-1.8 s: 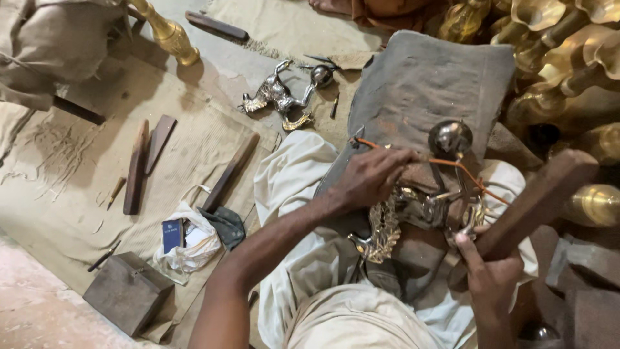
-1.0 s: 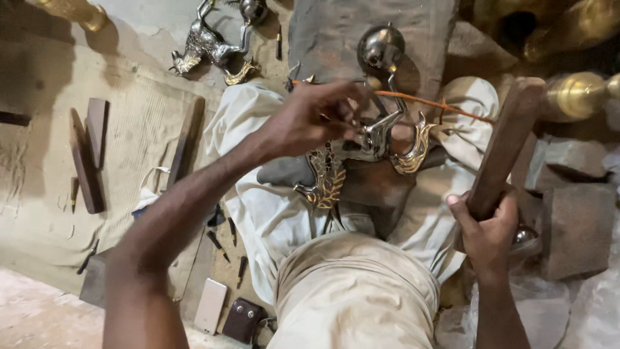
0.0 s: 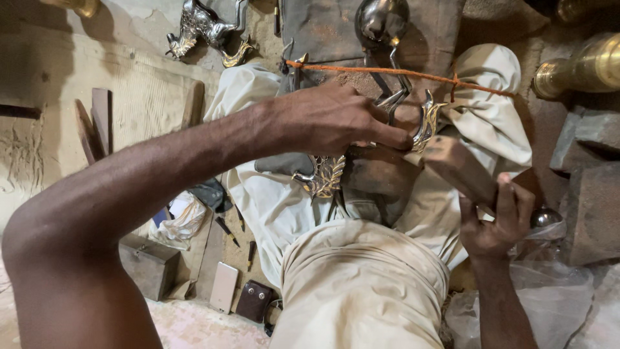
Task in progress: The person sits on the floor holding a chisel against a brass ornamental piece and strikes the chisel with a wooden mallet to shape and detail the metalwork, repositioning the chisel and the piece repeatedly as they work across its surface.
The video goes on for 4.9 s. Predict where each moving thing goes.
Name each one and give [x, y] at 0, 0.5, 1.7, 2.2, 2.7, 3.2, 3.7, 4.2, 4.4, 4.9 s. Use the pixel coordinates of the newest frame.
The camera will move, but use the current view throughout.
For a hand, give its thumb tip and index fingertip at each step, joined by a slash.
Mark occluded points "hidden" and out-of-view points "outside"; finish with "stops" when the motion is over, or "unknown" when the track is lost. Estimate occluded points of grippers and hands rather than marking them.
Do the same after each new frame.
long wooden mallet bar: [465, 174] [500, 124] [416, 110] [462, 175] [475, 188] [520, 197] [461, 161] [464, 100] [420, 89] [348, 86]
small chisel: [399, 150] [382, 107] hidden [401, 149] [403, 156] [392, 140] [393, 137] [370, 113] hidden hidden
left hand: [377, 151]/[409, 143] [351, 129]/[382, 108] [334, 127]/[340, 111] [385, 150]/[400, 143] [388, 162]/[393, 147] [367, 143]/[401, 135] [354, 137]/[395, 134] [327, 131]/[364, 104] [323, 129]/[346, 101] [326, 126]/[312, 112]
right hand: [460, 194]/[506, 175] [488, 169]/[527, 133] [514, 150]/[487, 96] [448, 196]/[483, 183] [444, 198]/[467, 195] [458, 201]/[496, 184] [456, 188]/[489, 179] [493, 135]/[509, 99] [485, 121]/[476, 78] [436, 109]/[387, 59]

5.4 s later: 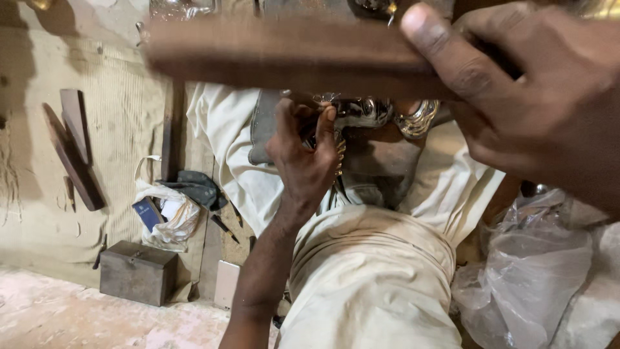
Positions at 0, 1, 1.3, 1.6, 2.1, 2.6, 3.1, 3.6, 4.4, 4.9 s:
long wooden mallet bar: [334, 58] [409, 28] [416, 62] [425, 69] [506, 88] [445, 137] [432, 198] [540, 122] [508, 135] [521, 87]
small chisel: hidden [340, 82] [338, 92] [355, 92] [385, 92] [394, 124] [397, 163] [425, 113] [407, 84] [408, 66]
left hand: [331, 108]/[309, 97] [347, 105]/[336, 73] [352, 103]/[343, 78] [350, 103]/[352, 71] [351, 117]/[392, 84] [379, 130]/[422, 117] [374, 133]/[408, 151] [384, 114]/[432, 103] [381, 99]/[420, 87] [368, 87]/[414, 65]
right hand: [467, 95]/[405, 49] [511, 83]/[518, 33] [496, 91]/[509, 47] [496, 104]/[518, 73] [481, 131]/[501, 115] [446, 138]/[450, 142] [442, 119]/[466, 121] [439, 135]/[478, 119] [447, 162]/[478, 146] [467, 141]/[488, 109]

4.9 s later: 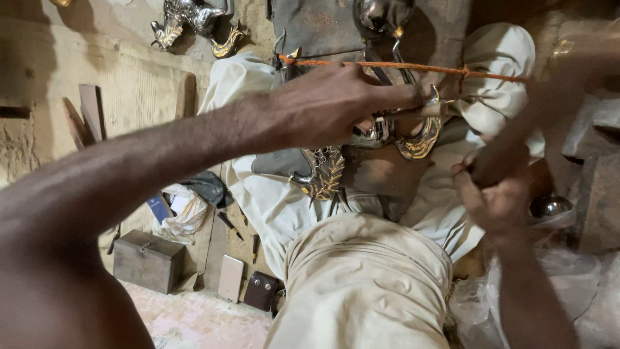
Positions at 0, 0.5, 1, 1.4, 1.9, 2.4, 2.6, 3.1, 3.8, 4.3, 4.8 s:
long wooden mallet bar: [528, 121] [449, 49] [390, 31] [408, 45] [390, 87] [391, 23] [416, 44] [499, 105] [465, 165] [491, 193] [458, 164]
small chisel: [407, 100] [350, 77] [320, 89] [330, 94] [332, 91] [334, 89] [355, 93] [400, 95] [417, 132] [412, 140] [401, 134]
left hand: [366, 117]/[413, 101] [337, 110]/[347, 69] [338, 113]/[321, 80] [339, 119]/[324, 79] [343, 115]/[324, 98] [351, 114]/[332, 77] [348, 121]/[353, 75] [350, 126]/[397, 82] [378, 142]/[425, 119] [364, 132]/[422, 128] [359, 126]/[410, 122]
right hand: [468, 171]/[492, 140] [506, 109]/[491, 40] [506, 91]/[477, 22] [518, 85]/[479, 16] [508, 120]/[479, 43] [527, 86]/[490, 12] [522, 105]/[502, 22] [485, 170]/[506, 144] [456, 212]/[485, 191] [456, 214]/[474, 200] [454, 197]/[486, 175]

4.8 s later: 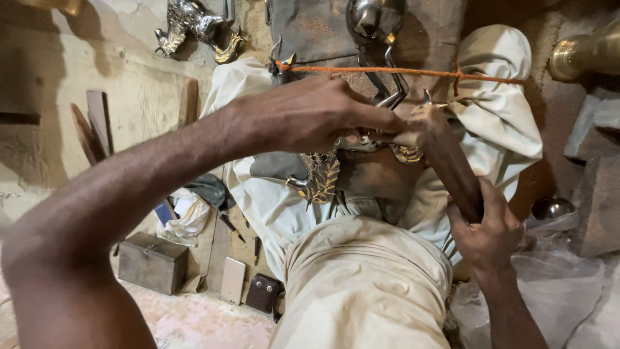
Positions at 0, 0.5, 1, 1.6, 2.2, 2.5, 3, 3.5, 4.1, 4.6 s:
long wooden mallet bar: [453, 167] [529, 206] [480, 131] [420, 47] [352, 39] [362, 75] [437, 59] [452, 44] [471, 74] [479, 109]
small chisel: [390, 139] [391, 151] [372, 114] [320, 97] [280, 113] [303, 106] [343, 94] [359, 90] [369, 96] [383, 107]
left hand: [350, 131]/[398, 127] [356, 136]/[401, 136] [332, 125]/[380, 105] [316, 124]/[315, 81] [313, 126]/[289, 113] [314, 128]/[289, 118] [351, 113]/[334, 71] [358, 118]/[349, 61] [356, 130]/[373, 72] [353, 138]/[388, 85]
right hand: [450, 200]/[481, 178] [482, 195]/[518, 180] [501, 158]/[532, 129] [522, 69]/[469, 34] [469, 48]/[420, 5] [457, 59]/[413, 14] [512, 103]/[521, 32] [548, 86]/[520, 7] [526, 139]/[531, 62] [493, 162]/[534, 105]

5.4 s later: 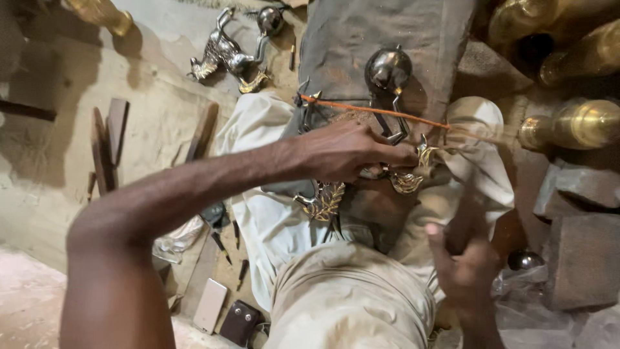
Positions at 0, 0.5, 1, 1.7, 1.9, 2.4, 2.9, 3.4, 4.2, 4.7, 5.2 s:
long wooden mallet bar: [473, 199] [451, 210] [484, 254] [456, 218] [453, 204] [467, 212] [454, 187] [478, 201] [496, 180] [501, 109] [461, 60]
small chisel: [399, 169] [407, 188] [397, 197] [406, 169] [399, 173] [394, 175] [393, 157] [342, 108] [333, 122] [360, 119] [361, 119]
left hand: [383, 181]/[417, 161] [377, 183]/[412, 179] [372, 186]/[405, 194] [374, 174]/[399, 171] [372, 177]/[408, 166] [375, 179]/[407, 170] [357, 170]/[399, 151] [344, 143]/[349, 102] [353, 154]/[342, 123] [360, 148]/[357, 104] [353, 151]/[357, 107]
right hand: [430, 230]/[451, 236] [411, 232]/[441, 222] [405, 226]/[427, 220] [405, 225]/[435, 218] [413, 226]/[447, 212] [427, 230]/[444, 234] [444, 227]/[478, 193] [440, 217]/[456, 210] [454, 212]/[466, 209] [495, 153]/[520, 127] [505, 111]/[495, 61]

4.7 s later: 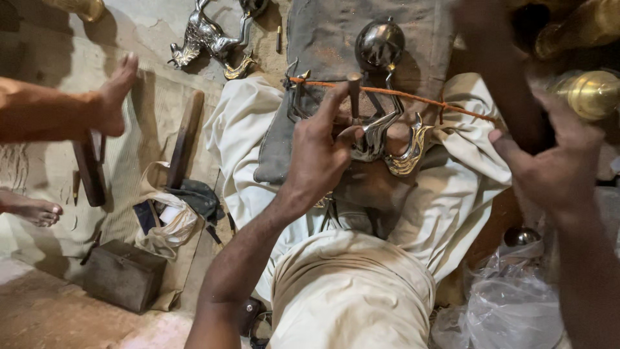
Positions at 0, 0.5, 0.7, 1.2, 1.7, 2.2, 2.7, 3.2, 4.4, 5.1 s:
long wooden mallet bar: [504, 82] [463, 29] [426, 38] [444, 37] [463, 123] [498, 190] [458, 215] [484, 173] [420, 113] [470, 119]
small chisel: [355, 100] [356, 100] [349, 109] [347, 109] [365, 125] [390, 159] [398, 186] [399, 133] hidden [363, 133]
left hand: [356, 131]/[350, 84] [348, 135]/[351, 87] [352, 137]/[344, 91] [352, 136]/[343, 100] [352, 147]/[373, 106] [358, 171]/[402, 150] [367, 168]/[394, 175] [365, 160]/[407, 121] [336, 150]/[326, 124] [342, 152]/[360, 112]
right hand: [497, 130]/[523, 102] [510, 84]/[501, 28] [508, 80]/[496, 26] [512, 103]/[503, 53] [521, 179]/[553, 142] [483, 209]/[503, 195] [461, 216]/[481, 206] [472, 201]/[502, 187] [501, 121]/[480, 67] [504, 145]/[535, 111]

